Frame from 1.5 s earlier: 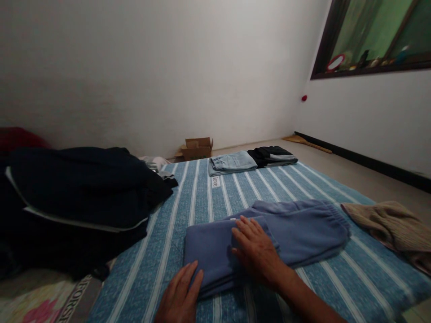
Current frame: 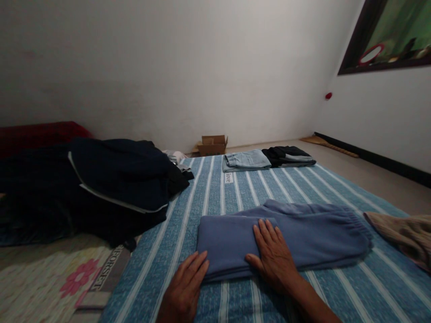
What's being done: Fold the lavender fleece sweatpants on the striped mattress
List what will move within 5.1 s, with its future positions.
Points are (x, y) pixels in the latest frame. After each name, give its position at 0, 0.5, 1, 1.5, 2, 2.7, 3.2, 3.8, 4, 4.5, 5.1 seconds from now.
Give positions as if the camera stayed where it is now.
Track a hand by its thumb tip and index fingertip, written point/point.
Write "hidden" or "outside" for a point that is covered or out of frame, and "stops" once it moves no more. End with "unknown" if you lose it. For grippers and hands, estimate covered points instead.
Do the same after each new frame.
lavender fleece sweatpants: (279, 240) (279, 240) (279, 240) (279, 240) (279, 240) (279, 240) (274, 235) (276, 236) (279, 239) (253, 243) (269, 236)
left hand: (194, 280)/(211, 263) (218, 259)/(223, 243) (237, 251)/(225, 223) unknown

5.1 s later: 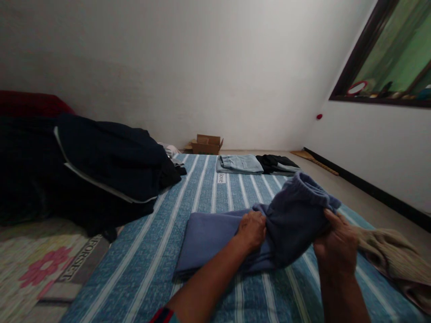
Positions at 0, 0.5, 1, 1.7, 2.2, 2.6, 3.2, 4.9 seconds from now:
lavender fleece sweatpants: (260, 234) (266, 237) (270, 236) (273, 232) (273, 233) (274, 233) stops
left hand: (265, 228)/(266, 227) (269, 233)/(272, 218) (275, 243)/(271, 220) (279, 247)/(274, 216) (280, 249)/(276, 218) (279, 247)/(279, 216) (280, 251)/(281, 218) (284, 266)/(278, 217)
right hand: (325, 209)/(324, 205) (339, 242)/(338, 236) (336, 232)/(333, 224) (329, 211)/(331, 204) (343, 225)/(341, 216) (344, 230)/(344, 220) (343, 230)/(341, 221) (335, 219)/(337, 212)

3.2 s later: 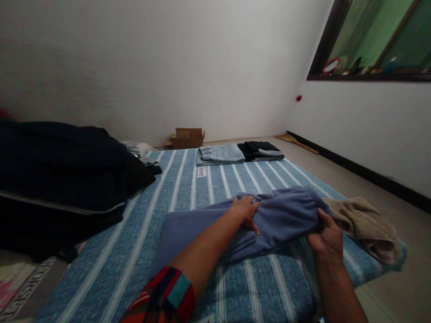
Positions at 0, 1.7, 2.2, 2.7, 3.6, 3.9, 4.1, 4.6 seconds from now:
lavender fleece sweatpants: (246, 227) (248, 227) (231, 230) (221, 227) (214, 229) (214, 233) (214, 233) (218, 226)
left hand: (260, 238)/(262, 205) (265, 251)/(259, 205) (255, 216)/(255, 208) unknown
right hand: (315, 208)/(314, 200) (306, 200)/(309, 193) (263, 197)/(267, 191) (211, 229)/(208, 218) (195, 236)/(188, 224) (191, 246)/(182, 237) (193, 251)/(184, 240) (206, 249)/(209, 226)

